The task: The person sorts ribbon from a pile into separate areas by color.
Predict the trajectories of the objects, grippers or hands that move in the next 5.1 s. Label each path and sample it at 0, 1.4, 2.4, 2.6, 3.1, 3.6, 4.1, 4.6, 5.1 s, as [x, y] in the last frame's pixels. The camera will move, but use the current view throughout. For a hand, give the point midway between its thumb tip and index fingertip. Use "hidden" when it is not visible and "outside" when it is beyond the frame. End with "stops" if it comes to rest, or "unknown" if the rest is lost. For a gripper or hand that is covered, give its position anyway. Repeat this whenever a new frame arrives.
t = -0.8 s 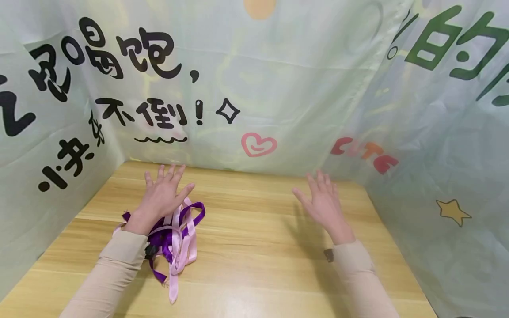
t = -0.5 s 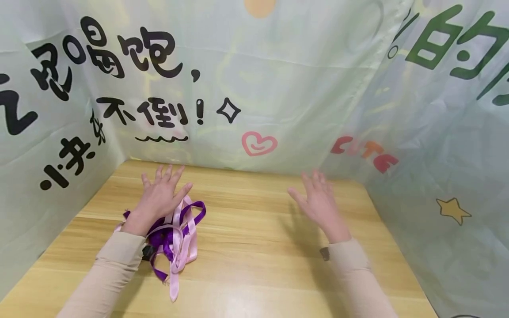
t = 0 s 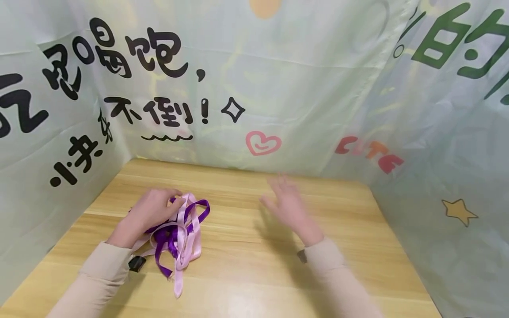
pink satin ribbon: hidden [180, 222] [195, 206] [195, 204] [197, 201] [217, 195] [233, 194] [244, 193] [250, 190]
left hand: [186, 198] [178, 229] [179, 214] [177, 213] [174, 210] [173, 205] [175, 199] [182, 192] [190, 185]
right hand: [269, 190] [187, 222] [220, 204] [226, 201] [250, 195] [279, 192] [301, 194] [316, 197] [322, 197]

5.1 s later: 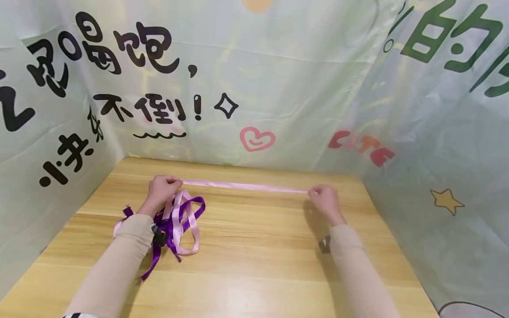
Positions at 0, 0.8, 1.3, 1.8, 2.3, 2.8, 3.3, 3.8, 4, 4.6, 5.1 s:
pink satin ribbon: hidden hidden hidden hidden [195, 233] [195, 233] [195, 233] [195, 233] [196, 238] [193, 249] [194, 237]
left hand: [184, 182] [187, 186] [184, 187] [178, 181] [175, 184] [188, 217] [194, 244] [192, 254] [191, 252] [195, 255] [193, 243]
right hand: [316, 192] [313, 196] [314, 198] [317, 194] [314, 189] [271, 200] [234, 216] [213, 230] [207, 237] [200, 252] [200, 238]

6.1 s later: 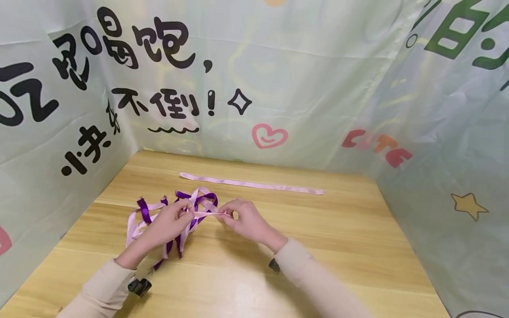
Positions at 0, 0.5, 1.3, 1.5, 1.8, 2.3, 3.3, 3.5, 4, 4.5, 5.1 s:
pink satin ribbon: [208, 214] [218, 210] [232, 200] [237, 199] [243, 192] [249, 183] stops
left hand: [199, 217] [204, 211] [197, 203] [196, 199] [197, 190] [197, 177] [198, 180] [199, 180] [197, 183] [194, 182] [186, 177]
right hand: [221, 218] [231, 212] [272, 201] [281, 200] [296, 196] [311, 188] [311, 191] [311, 191] [311, 193] [315, 193] [324, 188]

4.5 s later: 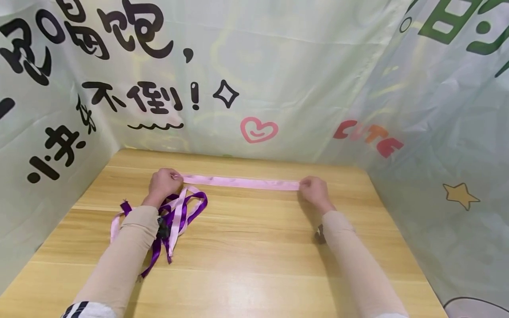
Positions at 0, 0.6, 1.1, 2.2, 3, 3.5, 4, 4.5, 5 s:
pink satin ribbon: [179, 211] [179, 211] [179, 211] [183, 203] [190, 211] [193, 214] [198, 209] [220, 204] [232, 196]
bunch of purple satin ribbons: [169, 219] [169, 219] [169, 219] [169, 219] [169, 219] [158, 234] [169, 230] stops
left hand: [181, 181] [172, 177] [172, 194] [179, 219] [191, 220] [183, 219] [175, 215] [162, 209] [165, 202]
right hand: [307, 186] [316, 182] [294, 193] [231, 212] [192, 216] [200, 221] [216, 214] [239, 207] [270, 197]

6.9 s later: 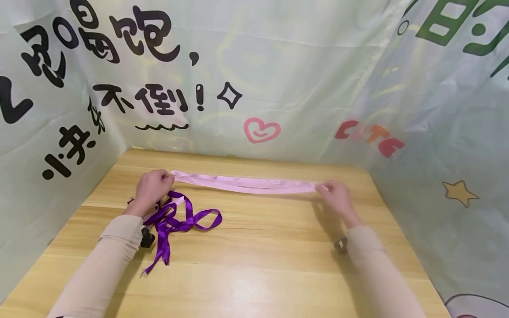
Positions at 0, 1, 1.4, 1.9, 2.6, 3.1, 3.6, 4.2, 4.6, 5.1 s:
pink satin ribbon: [165, 210] [165, 210] [165, 210] [165, 210] [165, 210] [173, 205] [151, 212] [161, 211] [167, 207] [177, 217]
left hand: [172, 181] [172, 183] [172, 182] [165, 181] [175, 196] [175, 204] [159, 210] [161, 213] [175, 211] [183, 212]
right hand: [324, 189] [318, 189] [319, 189] [325, 185] [282, 193] [247, 199] [216, 210] [202, 213] [190, 208] [187, 214]

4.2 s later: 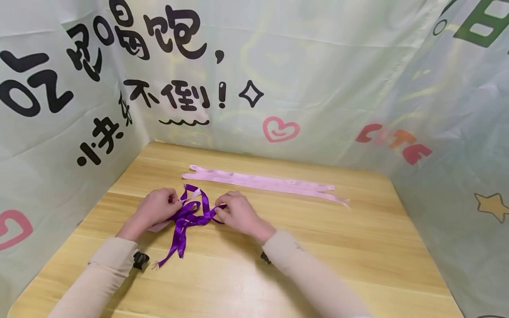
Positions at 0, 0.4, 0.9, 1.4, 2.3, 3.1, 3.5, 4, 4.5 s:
pink satin ribbon: [181, 202] [189, 199] [198, 208] [198, 211] [211, 203] [241, 202] [247, 197] [254, 197] [254, 197]
left hand: [179, 206] [193, 204] [201, 206] [205, 202] [204, 202] [203, 201] [197, 196] [195, 190] [193, 184]
right hand: [219, 209] [208, 203] [204, 208] [204, 210] [222, 204] [269, 207] [284, 204] [309, 206] [326, 209]

